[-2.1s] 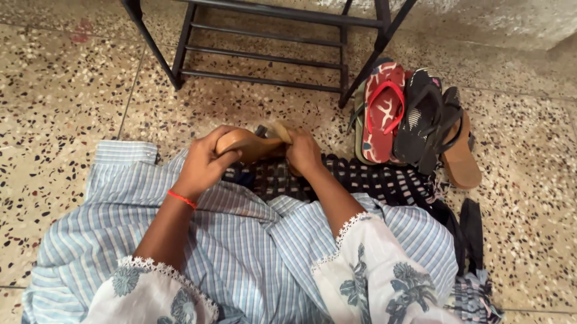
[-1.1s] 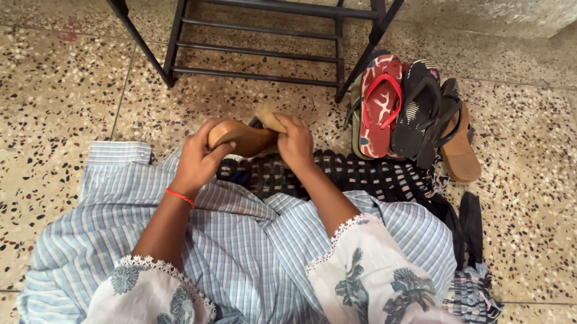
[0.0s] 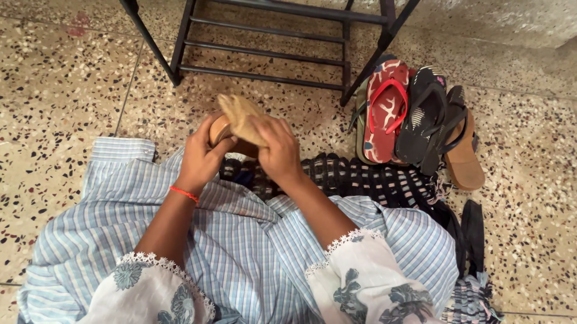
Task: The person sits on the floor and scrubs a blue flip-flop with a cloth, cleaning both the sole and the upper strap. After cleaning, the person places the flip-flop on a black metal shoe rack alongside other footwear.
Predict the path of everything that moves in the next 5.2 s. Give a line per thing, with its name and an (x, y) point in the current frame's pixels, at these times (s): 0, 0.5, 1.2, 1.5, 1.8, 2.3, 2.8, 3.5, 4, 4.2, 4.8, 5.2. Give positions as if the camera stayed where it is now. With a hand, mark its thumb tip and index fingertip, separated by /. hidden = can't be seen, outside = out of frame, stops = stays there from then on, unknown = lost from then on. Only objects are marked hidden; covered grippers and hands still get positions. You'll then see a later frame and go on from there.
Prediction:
brown-soled sandal: (230, 137) (240, 136) (245, 138) (235, 136) (249, 138) (232, 136) (247, 136) (247, 135) (281, 122) (232, 132) (279, 123) (245, 131)
tan cleaning cloth: (242, 118) (258, 117) (272, 119) (251, 120) (283, 123) (248, 118) (273, 118) (269, 115) (239, 117) (252, 121) (240, 129) (267, 121)
left hand: (232, 140)/(225, 117) (232, 140)/(223, 117) (233, 140)/(226, 119) (233, 140)/(224, 121) (235, 141)/(229, 121) (234, 138)/(227, 118) (238, 139)/(229, 117) (233, 142)/(229, 110) (214, 125)/(226, 112) (216, 122)/(226, 109) stops
right hand: (269, 140)/(252, 119) (279, 137)/(265, 119) (289, 138)/(277, 120) (270, 138)/(257, 121) (296, 137)/(287, 117) (263, 139)/(256, 118) (269, 134)/(273, 118) (278, 137)/(272, 120) (249, 142)/(236, 130) (265, 145)/(253, 139) (249, 158)/(238, 148) (273, 144)/(263, 135)

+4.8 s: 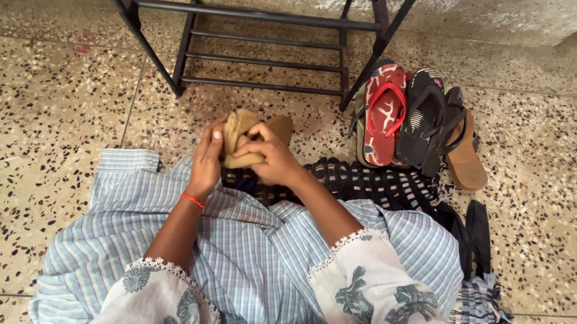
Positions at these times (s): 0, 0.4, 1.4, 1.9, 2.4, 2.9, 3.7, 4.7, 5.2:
brown-soled sandal: (278, 130) (244, 139) (246, 140) (276, 128) (246, 140) (255, 140) (258, 142) (280, 132) (247, 150)
tan cleaning cloth: (240, 137) (266, 129) (263, 131) (241, 133) (264, 129) (287, 131) (286, 115) (238, 133) (257, 127)
left hand: (216, 130)/(224, 118) (213, 129)/(224, 120) (216, 131)/(227, 125) (220, 129)/(227, 122) (218, 132)/(228, 125) (232, 143)/(231, 131) (239, 154)/(238, 136) stops
right hand: (249, 165)/(238, 156) (273, 151)/(263, 142) (278, 156)/(263, 150) (259, 159)/(243, 154) (274, 154)/(263, 148) (290, 147)/(283, 142) (294, 139)/(279, 122) (251, 152)/(238, 141) (269, 150)/(253, 134)

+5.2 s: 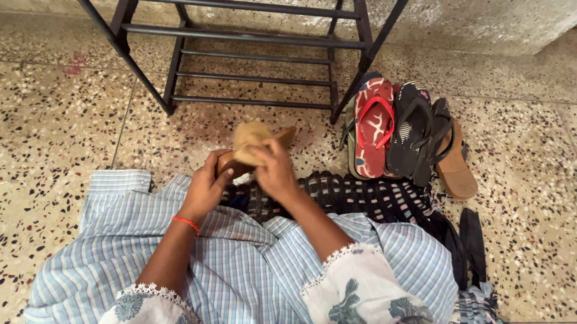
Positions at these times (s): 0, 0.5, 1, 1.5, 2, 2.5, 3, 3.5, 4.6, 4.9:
brown-soled sandal: (240, 166) (257, 157) (281, 142) (277, 145) (254, 157) (255, 160) (275, 144) (283, 141) (262, 156) (273, 151)
tan cleaning cloth: (250, 142) (286, 129) (245, 147) (233, 151) (280, 128) (280, 131) (233, 149) (247, 146) (306, 138) (312, 131)
left hand: (229, 172)/(228, 154) (233, 174)/(234, 156) (231, 174)/(229, 155) (229, 175)/(229, 154) (231, 171)/(231, 153) (231, 175)/(229, 155) (226, 172)/(225, 155) (232, 173)/(229, 154) (220, 168)/(214, 154) (236, 172)/(228, 159)
right hand: (262, 164)/(245, 150) (294, 150)/(282, 134) (259, 166)/(243, 153) (249, 172)/(233, 162) (286, 154)/(275, 138) (285, 150)/(273, 137) (249, 169)/(233, 157) (256, 162)/(241, 152) (310, 149)/(308, 129) (334, 144)/(308, 124)

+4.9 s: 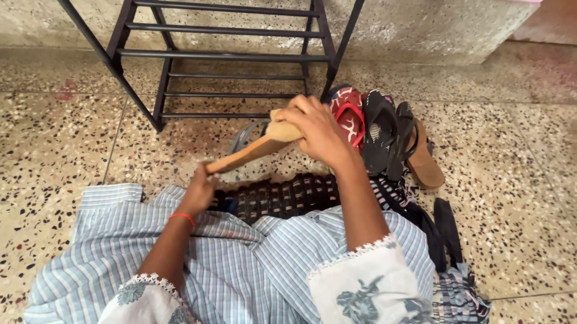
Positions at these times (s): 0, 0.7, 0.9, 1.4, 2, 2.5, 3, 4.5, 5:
brown-soled sandal: (252, 150) (226, 171) (220, 153) (215, 158) (218, 149) (230, 155) (227, 176) (209, 150) (202, 138)
tan cleaning cloth: (283, 128) (222, 142) (244, 151) (228, 128) (248, 157) (261, 149) (230, 134) (256, 156) (227, 142)
left hand: (218, 174)/(211, 163) (220, 171)/(212, 162) (211, 162)/(204, 152) (213, 161)/(205, 155) (210, 158)/(202, 150) (221, 168)/(213, 160) (216, 171)/(216, 157) (194, 157)/(193, 154) (206, 161)/(203, 147)
right hand: (303, 139)/(279, 122) (233, 150)/(220, 137) (254, 158)/(249, 132) (247, 153)/(233, 127) (258, 156)/(248, 136) (260, 147)/(255, 132) (231, 159)/(223, 148) (271, 166)/(257, 158) (226, 166)/(211, 158)

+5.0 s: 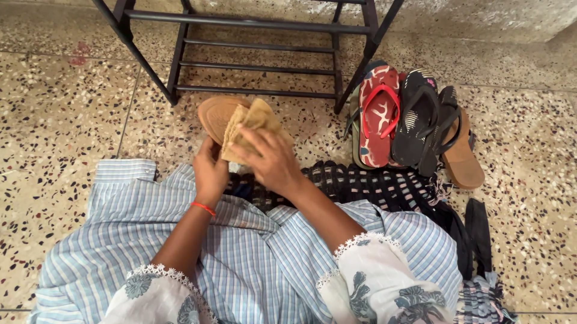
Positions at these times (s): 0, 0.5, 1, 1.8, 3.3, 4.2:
brown-soled sandal: (224, 121) (235, 132) (230, 129) (231, 129) (230, 129) (239, 131)
tan cleaning cloth: (251, 127) (264, 139) (255, 126) (261, 126) (252, 150) (271, 128)
right hand: (248, 153)/(233, 145) (274, 157)/(265, 133) (268, 147)/(253, 131) (273, 146)/(261, 137) (262, 169)/(249, 155) (275, 149)/(270, 136)

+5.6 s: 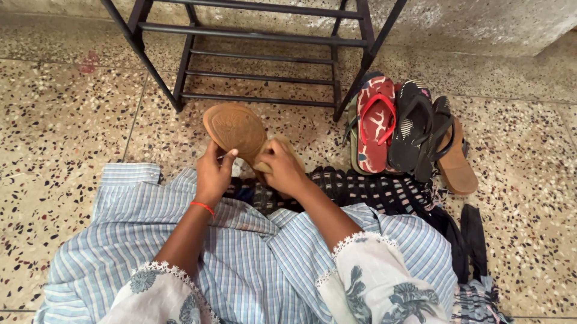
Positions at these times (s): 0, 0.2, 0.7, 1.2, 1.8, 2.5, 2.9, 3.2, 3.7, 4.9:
brown-soled sandal: (240, 137) (244, 140) (243, 140) (233, 133) (245, 140) (261, 143) (249, 138) (238, 129) (238, 141) (294, 138)
tan cleaning cloth: (266, 159) (275, 163) (265, 162) (259, 153) (276, 159) (284, 162) (279, 158) (260, 142) (270, 162) (258, 147)
left hand: (235, 151)/(227, 140) (238, 151)/(227, 141) (236, 152)/(227, 142) (228, 149)/(217, 141) (235, 151)/(226, 140) (259, 161)/(251, 144) (244, 152)/(235, 139) (245, 158)/(240, 140) (229, 150)/(224, 143) (232, 161)/(233, 146)
right hand: (260, 170)/(258, 164) (276, 164)/(272, 159) (266, 175)/(264, 164) (270, 177)/(257, 164) (287, 170)/(282, 161) (280, 139)/(286, 125) (276, 148)/(283, 128) (244, 167)/(256, 131) (264, 187)/(275, 145) (266, 157)/(247, 136)

